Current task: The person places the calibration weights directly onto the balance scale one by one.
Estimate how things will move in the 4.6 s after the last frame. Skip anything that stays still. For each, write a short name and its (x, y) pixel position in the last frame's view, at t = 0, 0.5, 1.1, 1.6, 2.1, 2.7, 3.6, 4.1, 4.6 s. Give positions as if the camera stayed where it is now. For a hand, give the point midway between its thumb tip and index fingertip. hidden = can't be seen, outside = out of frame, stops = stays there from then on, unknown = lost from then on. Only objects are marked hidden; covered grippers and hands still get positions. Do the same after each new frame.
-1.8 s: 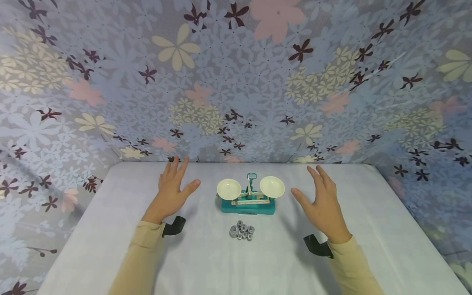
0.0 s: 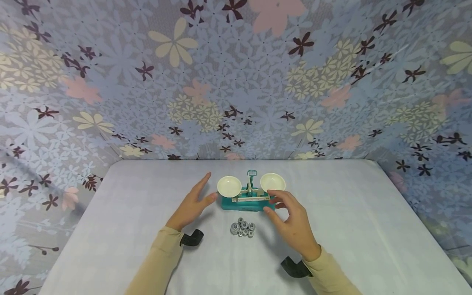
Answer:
left hand: (220, 182) (225, 186) (228, 191) stops
right hand: (271, 199) (264, 205) (259, 214) (256, 220) (255, 223) (255, 225) (256, 222) (257, 219) (257, 215)

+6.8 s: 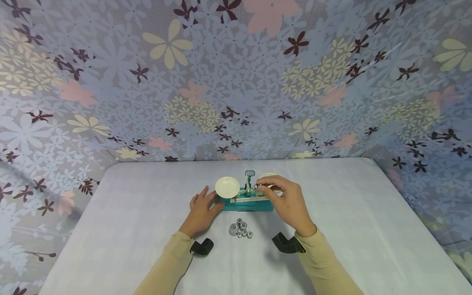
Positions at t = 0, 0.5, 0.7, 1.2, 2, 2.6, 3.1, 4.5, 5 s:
medium silver calibration weight: (257, 188) (261, 185) (262, 184) (267, 182) (271, 180) (274, 180) stops
right hand: (263, 185) (268, 181) (269, 180) (272, 178) (277, 176) stops

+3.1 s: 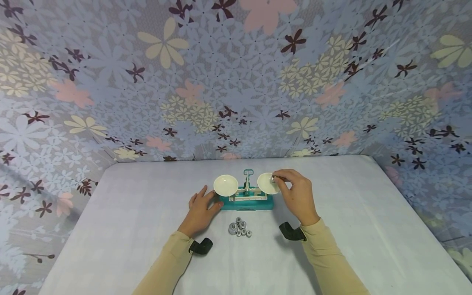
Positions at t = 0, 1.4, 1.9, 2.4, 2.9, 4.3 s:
right hand: (279, 176) (278, 179) (277, 178) (277, 177) (278, 176) (254, 196)

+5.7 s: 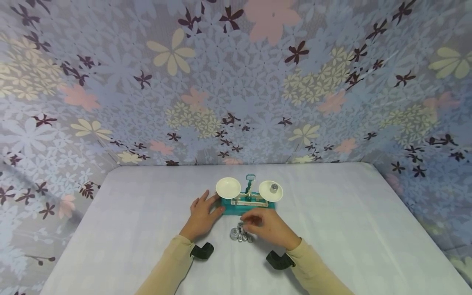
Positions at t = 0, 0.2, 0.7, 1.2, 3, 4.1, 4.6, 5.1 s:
medium silver calibration weight: (244, 229) (244, 229) (244, 229) (245, 231) (247, 226) (256, 214) (262, 208) (269, 200)
right hand: (248, 222) (247, 225) (248, 228) (248, 229) (253, 223) (262, 211) (269, 205) (276, 197)

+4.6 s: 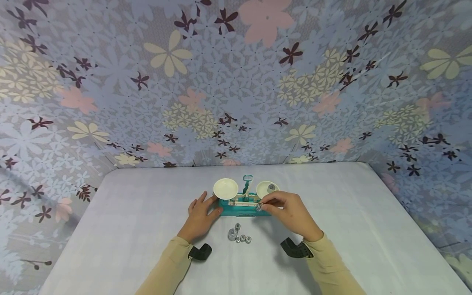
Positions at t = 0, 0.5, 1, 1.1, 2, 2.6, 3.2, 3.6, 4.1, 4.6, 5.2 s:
medium silver calibration weight: (260, 207) (266, 200) (269, 197) stops
right hand: (266, 204) (273, 197) (277, 192) (277, 192) (279, 191) (279, 191) (279, 191) (281, 189) (278, 189) (266, 202) (258, 218)

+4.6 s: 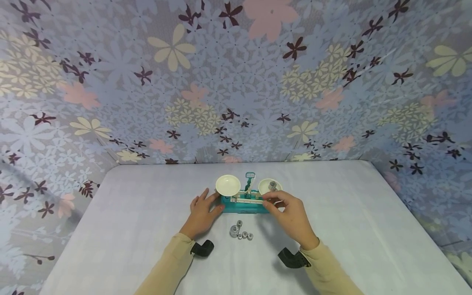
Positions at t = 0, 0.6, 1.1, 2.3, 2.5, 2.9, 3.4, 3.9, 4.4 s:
right hand: (268, 199) (260, 215) (254, 224) (254, 231) (255, 232) (254, 233) (255, 233) (255, 231) (256, 228)

